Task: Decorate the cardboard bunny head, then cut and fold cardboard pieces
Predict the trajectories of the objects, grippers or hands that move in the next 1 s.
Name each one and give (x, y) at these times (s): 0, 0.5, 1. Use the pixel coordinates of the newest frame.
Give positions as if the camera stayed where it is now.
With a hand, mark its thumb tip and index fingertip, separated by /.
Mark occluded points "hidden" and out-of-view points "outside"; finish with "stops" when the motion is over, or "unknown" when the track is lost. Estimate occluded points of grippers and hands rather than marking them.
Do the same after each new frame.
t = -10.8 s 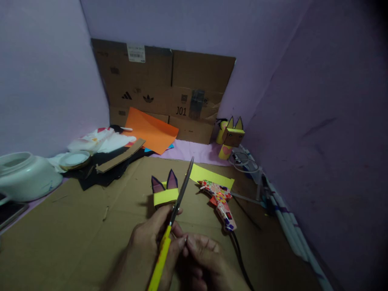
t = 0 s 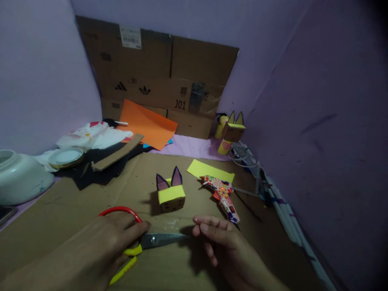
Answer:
red and yellow handled scissors: hidden (149, 233) (180, 213)
tiny pink paper piece: (196, 220) (187, 250) (192, 242)
right hand: (200, 226)/(194, 222) (188, 248)/(182, 252) (196, 243)/(188, 246)

